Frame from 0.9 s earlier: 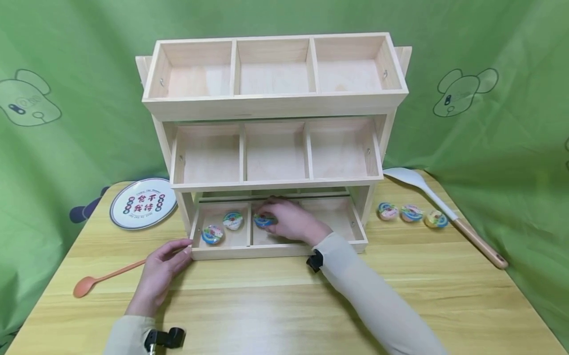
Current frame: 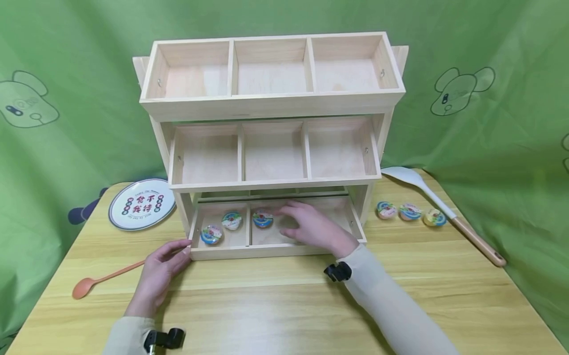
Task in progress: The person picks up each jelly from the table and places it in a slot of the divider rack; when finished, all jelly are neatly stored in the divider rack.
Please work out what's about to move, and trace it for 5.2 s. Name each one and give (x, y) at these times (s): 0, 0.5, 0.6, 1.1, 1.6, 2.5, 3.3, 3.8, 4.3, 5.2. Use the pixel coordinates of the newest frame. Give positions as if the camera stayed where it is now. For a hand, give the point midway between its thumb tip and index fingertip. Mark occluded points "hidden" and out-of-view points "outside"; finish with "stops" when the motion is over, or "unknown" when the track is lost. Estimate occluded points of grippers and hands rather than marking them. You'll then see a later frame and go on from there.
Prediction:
right hand: (292, 222) (300, 224) (302, 225) (313, 225) (323, 226) (355, 227) (400, 217) (423, 211) (433, 210) (438, 213)

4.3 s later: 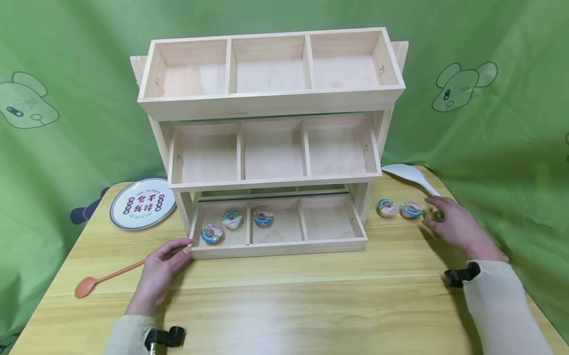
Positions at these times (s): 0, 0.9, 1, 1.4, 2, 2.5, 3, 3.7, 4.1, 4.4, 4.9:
yellow jelly cup: (434, 214) (434, 215) (434, 215) (435, 218) (433, 224) (429, 230) (421, 232) (406, 232) (396, 233) (388, 234) (377, 235)
right hand: (435, 208) (440, 211) (440, 211) (442, 213) (438, 219) (429, 226) (420, 229) (405, 230) (396, 232) (388, 233) (379, 233)

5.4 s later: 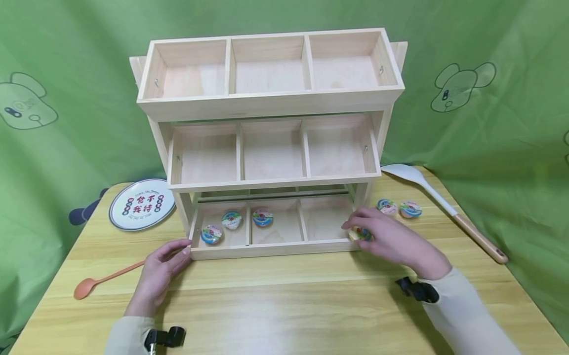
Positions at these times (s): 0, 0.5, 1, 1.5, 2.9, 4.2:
yellow jelly cup: (359, 234) (342, 231) (323, 227) (308, 227) (281, 228) (284, 228)
right hand: (362, 235) (344, 230) (327, 228) (311, 227) (288, 232) (310, 228)

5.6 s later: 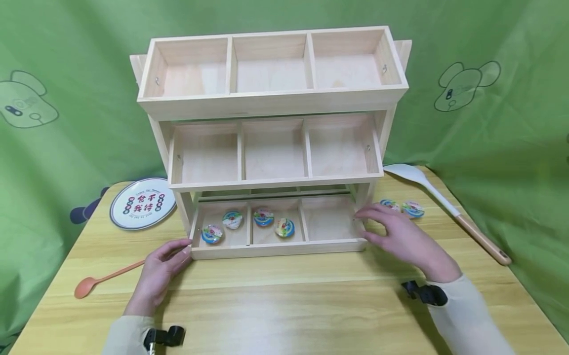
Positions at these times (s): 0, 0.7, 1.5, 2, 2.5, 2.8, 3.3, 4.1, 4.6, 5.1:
jelly cup with blue and pink lid: (413, 209) (413, 209) (414, 210) (413, 211) (418, 218) (419, 222) (414, 229) (386, 231) (363, 230) (344, 226)
right hand: (370, 223) (408, 212) (417, 205) (417, 208) (423, 214) (423, 219) (417, 226) (388, 231) (367, 229) (349, 228)

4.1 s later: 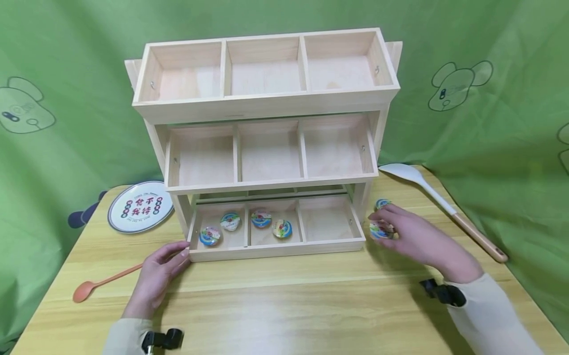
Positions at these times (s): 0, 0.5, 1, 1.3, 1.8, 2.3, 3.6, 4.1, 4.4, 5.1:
jelly cup with blue and pink lid: (381, 230) (359, 230) (340, 226) (328, 221) (316, 218) (311, 216) stops
right hand: (384, 230) (364, 229) (345, 228) (335, 221) (324, 217) (320, 215) (342, 218) (360, 220) (372, 219) (391, 218)

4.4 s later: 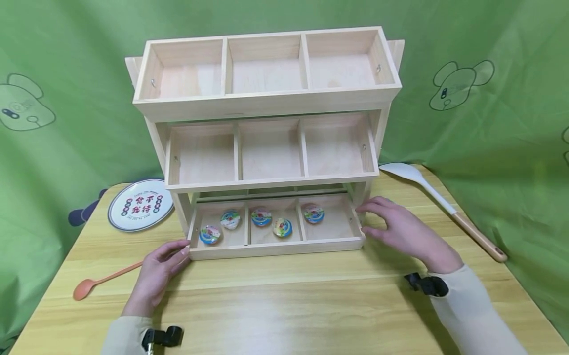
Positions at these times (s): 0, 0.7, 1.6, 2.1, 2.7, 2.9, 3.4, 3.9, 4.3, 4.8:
jelly cup with pale pink and blue lid: (385, 205) (385, 205) (385, 207) (385, 207) (391, 212) (394, 216) (399, 225) (396, 229) (392, 230) (373, 227)
right hand: (373, 219) (391, 217) (393, 206) (392, 207) (398, 213) (400, 215) (405, 224) (401, 228) (398, 230) (378, 227)

